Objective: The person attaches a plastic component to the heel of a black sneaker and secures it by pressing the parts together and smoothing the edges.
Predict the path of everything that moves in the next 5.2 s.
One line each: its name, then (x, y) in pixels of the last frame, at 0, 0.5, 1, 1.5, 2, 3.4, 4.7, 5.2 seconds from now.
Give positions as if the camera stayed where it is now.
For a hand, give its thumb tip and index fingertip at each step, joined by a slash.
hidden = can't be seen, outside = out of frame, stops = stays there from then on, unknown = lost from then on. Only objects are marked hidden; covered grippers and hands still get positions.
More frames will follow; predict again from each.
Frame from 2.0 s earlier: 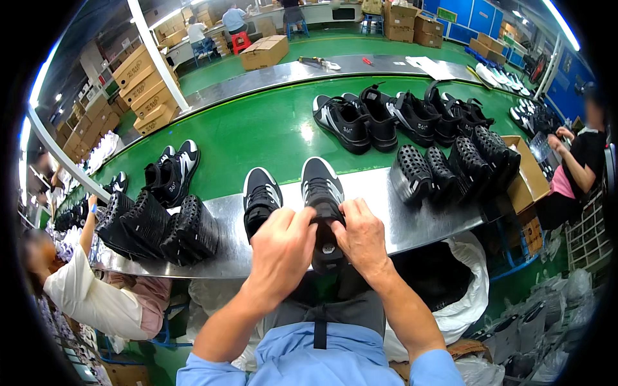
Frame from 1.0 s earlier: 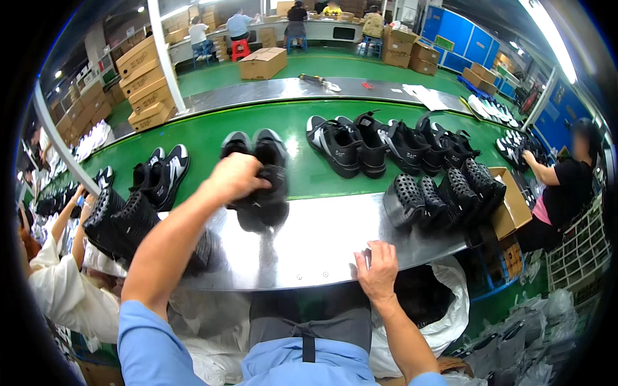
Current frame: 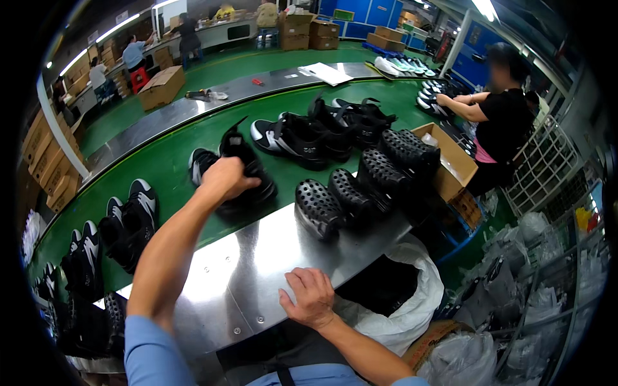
black sneaker with white toe: (212, 179) (170, 273) (173, 294) (173, 294) (173, 294) (173, 294) (190, 275) (189, 294)
black sneaker with white toe: (246, 169) (214, 265) (214, 266) (226, 279) (240, 255) (234, 251) stops
black perforated plastic shoe insert: hidden (424, 155) (431, 121) (245, 279) (252, 236) hidden hidden hidden
black perforated plastic shoe insert: hidden hidden hidden hidden hidden (70, 328) (212, 299) (189, 271)
left hand: (255, 187)/(237, 180) (205, 327)/(186, 294) (183, 246)/(177, 244) (191, 249)/(190, 246) (247, 253)/(211, 215) unknown
right hand: (284, 289)/(288, 275) (431, 148)/(445, 141) (436, 131)/(452, 132) (245, 274)/(281, 268) (260, 260)/(270, 238) (242, 314)/(249, 299) (228, 305)/(250, 285) (203, 286)/(209, 270)

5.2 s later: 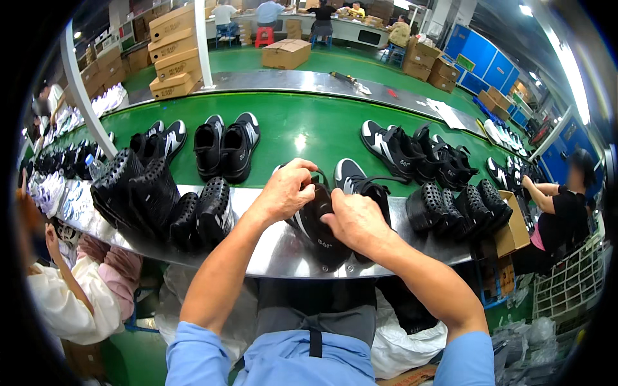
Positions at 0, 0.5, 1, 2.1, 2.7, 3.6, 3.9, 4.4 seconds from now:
black sneaker with white toe: (314, 217) (318, 212) (313, 216) (299, 327) (291, 339) (288, 220) (293, 208) (293, 208)
black sneaker with white toe: (361, 201) (361, 201) (361, 201) (361, 201) (361, 201) (361, 201) (361, 201) (354, 215)
left hand: (309, 188)/(304, 188) (316, 218)/(308, 200) (312, 211)/(312, 199) (270, 334)/(288, 293) (266, 335)/(295, 294) (276, 234)/(264, 220) (318, 243)/(317, 220) (347, 196)/(344, 189)
right hand: (326, 218)/(339, 208) (331, 218)/(347, 210) (327, 222)/(338, 214) (328, 320)/(328, 313) (290, 323)/(298, 322) (304, 230)/(308, 218) (387, 209)/(398, 202) (349, 221)/(364, 218)

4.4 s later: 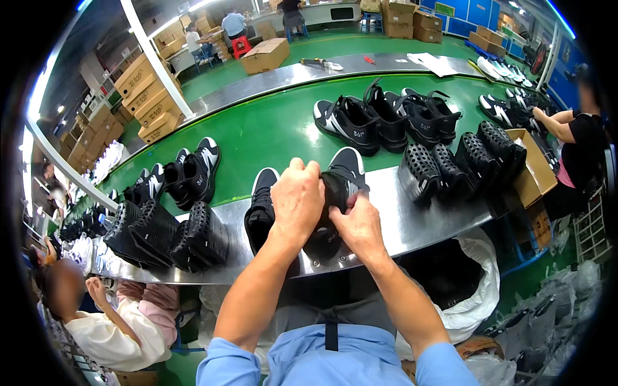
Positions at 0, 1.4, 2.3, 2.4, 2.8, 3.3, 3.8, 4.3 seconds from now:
black sneaker with white toe: (262, 207) (262, 207) (262, 207) (262, 207) (271, 219) (261, 184) (213, 164) (213, 164)
black sneaker with white toe: (335, 203) (325, 202) (321, 207) (320, 207) (312, 207) (297, 184) (243, 157) (243, 157)
black sneaker with white toe: (346, 124) (346, 124) (346, 124) (346, 124) (346, 124) (346, 124) (346, 124) (320, 128)
black sneaker with white toe: (383, 118) (383, 118) (383, 118) (383, 118) (383, 118) (383, 118) (383, 118) (356, 124)
left hand: (319, 186)/(313, 180) (310, 212)/(295, 203) (273, 263)/(262, 242) (287, 268)/(279, 247) (274, 259)/(274, 238) (292, 198)/(277, 191) (358, 148)/(352, 119) (354, 145)/(337, 138)
right hand: (331, 210)/(351, 202) (346, 200)/(347, 208) (333, 209)/(345, 197) (324, 208)/(333, 190) (317, 214)/(323, 194) (363, 212)/(372, 198) (370, 227)/(377, 216) (372, 225)/(375, 219)

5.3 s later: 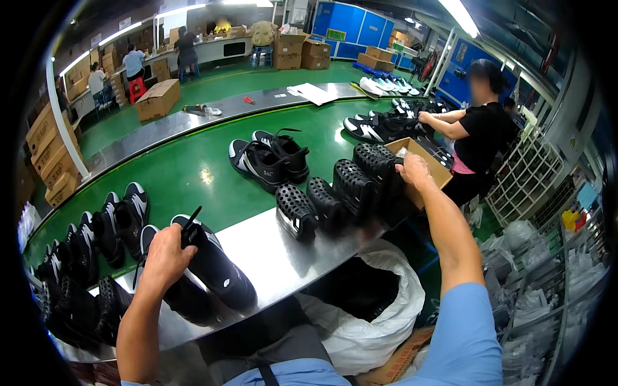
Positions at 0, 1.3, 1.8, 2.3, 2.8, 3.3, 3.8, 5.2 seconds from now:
black sneaker with white toe: (176, 282) (176, 282) (161, 273) (174, 260) (174, 260) (174, 260) (174, 260) (177, 265)
black sneaker with white toe: (217, 265) (241, 251) (231, 249) (224, 240) stops
black perforated plastic shoe insert: (382, 160) (245, 231) hidden hidden hidden hidden hidden hidden
black perforated plastic shoe insert: hidden hidden hidden hidden (55, 310) (144, 325) (179, 316) hidden
left hand: (190, 246)/(178, 238) (240, 247)/(207, 207) (199, 301)/(181, 292) (76, 320)/(71, 314) unknown
right hand: (394, 166)/(406, 160) (252, 247)/(263, 231) (236, 244)/(253, 237) (253, 258)/(260, 252) (231, 301)/(234, 297) (181, 338)/(177, 323) (211, 340)/(223, 301) (198, 258)/(201, 240)

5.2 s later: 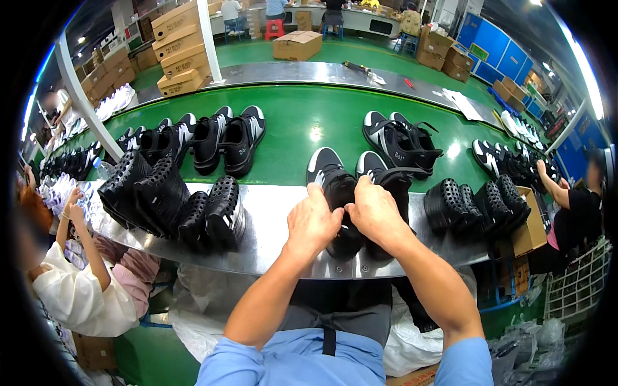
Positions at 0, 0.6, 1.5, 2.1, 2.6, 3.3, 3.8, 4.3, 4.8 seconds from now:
black sneaker with white toe: (335, 201) (336, 199) (303, 158) (254, 130) stops
black sneaker with white toe: (383, 198) (383, 198) (340, 172) (285, 128) stops
black sneaker with white toe: (389, 143) (389, 143) (389, 143) (389, 143) (376, 135) (339, 198) (329, 202) stops
black sneaker with white toe: (416, 142) (416, 142) (416, 142) (416, 142) (408, 142) (379, 213) (382, 214) (368, 216) (386, 216)
black perforated plastic shoe insert: hidden hidden hidden hidden hidden (521, 198) (510, 199) (433, 227) (391, 209)
left hand: (335, 207)/(317, 192) (342, 192)/(347, 184) (345, 194)/(331, 184) (409, 168)/(405, 142) (419, 164)/(404, 149) (345, 243)/(353, 220) (358, 215)/(363, 205) (358, 190)/(349, 195) (388, 189)/(376, 192)
right hand: (351, 204)/(364, 189) (354, 197)/(365, 191) (386, 226)/(394, 208) (374, 250)/(386, 235) (377, 250)/(385, 239) (510, 243)/(512, 243) (517, 208)/(527, 209) (457, 229)/(453, 238) (392, 219)/(405, 218)

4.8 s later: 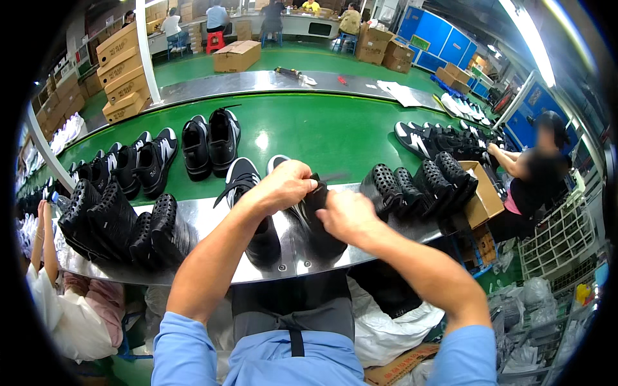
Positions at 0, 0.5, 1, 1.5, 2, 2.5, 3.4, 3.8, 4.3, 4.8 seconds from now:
black sneaker with white toe: (253, 214) (253, 214) (253, 214) (253, 214) (253, 214) (253, 214) (246, 203) (239, 206) stops
black sneaker with white toe: (311, 210) (310, 210) (301, 207) (294, 208) (296, 205) (292, 210) (282, 218) (259, 213) stops
black perforated plastic shoe insert: hidden hidden hidden hidden hidden hidden (74, 209) (74, 209) (83, 211) (257, 241)
left hand: (310, 184)/(299, 189) (309, 178)/(300, 180) (313, 188)/(308, 192) (290, 211)/(280, 208) (276, 201)/(273, 196) (272, 206)/(280, 198) (257, 243)/(255, 229) (81, 232)/(78, 227) (59, 221)/(53, 224) (256, 312)/(227, 289)
right hand: (318, 212)/(333, 210) (322, 203)/(333, 201) (307, 210)/(314, 212) (298, 217)/(309, 222) (292, 221)/(296, 223) (298, 217)/(303, 215) (297, 217)/(313, 211) (341, 207)/(345, 207) (313, 237)/(313, 233) (248, 286)/(241, 262)

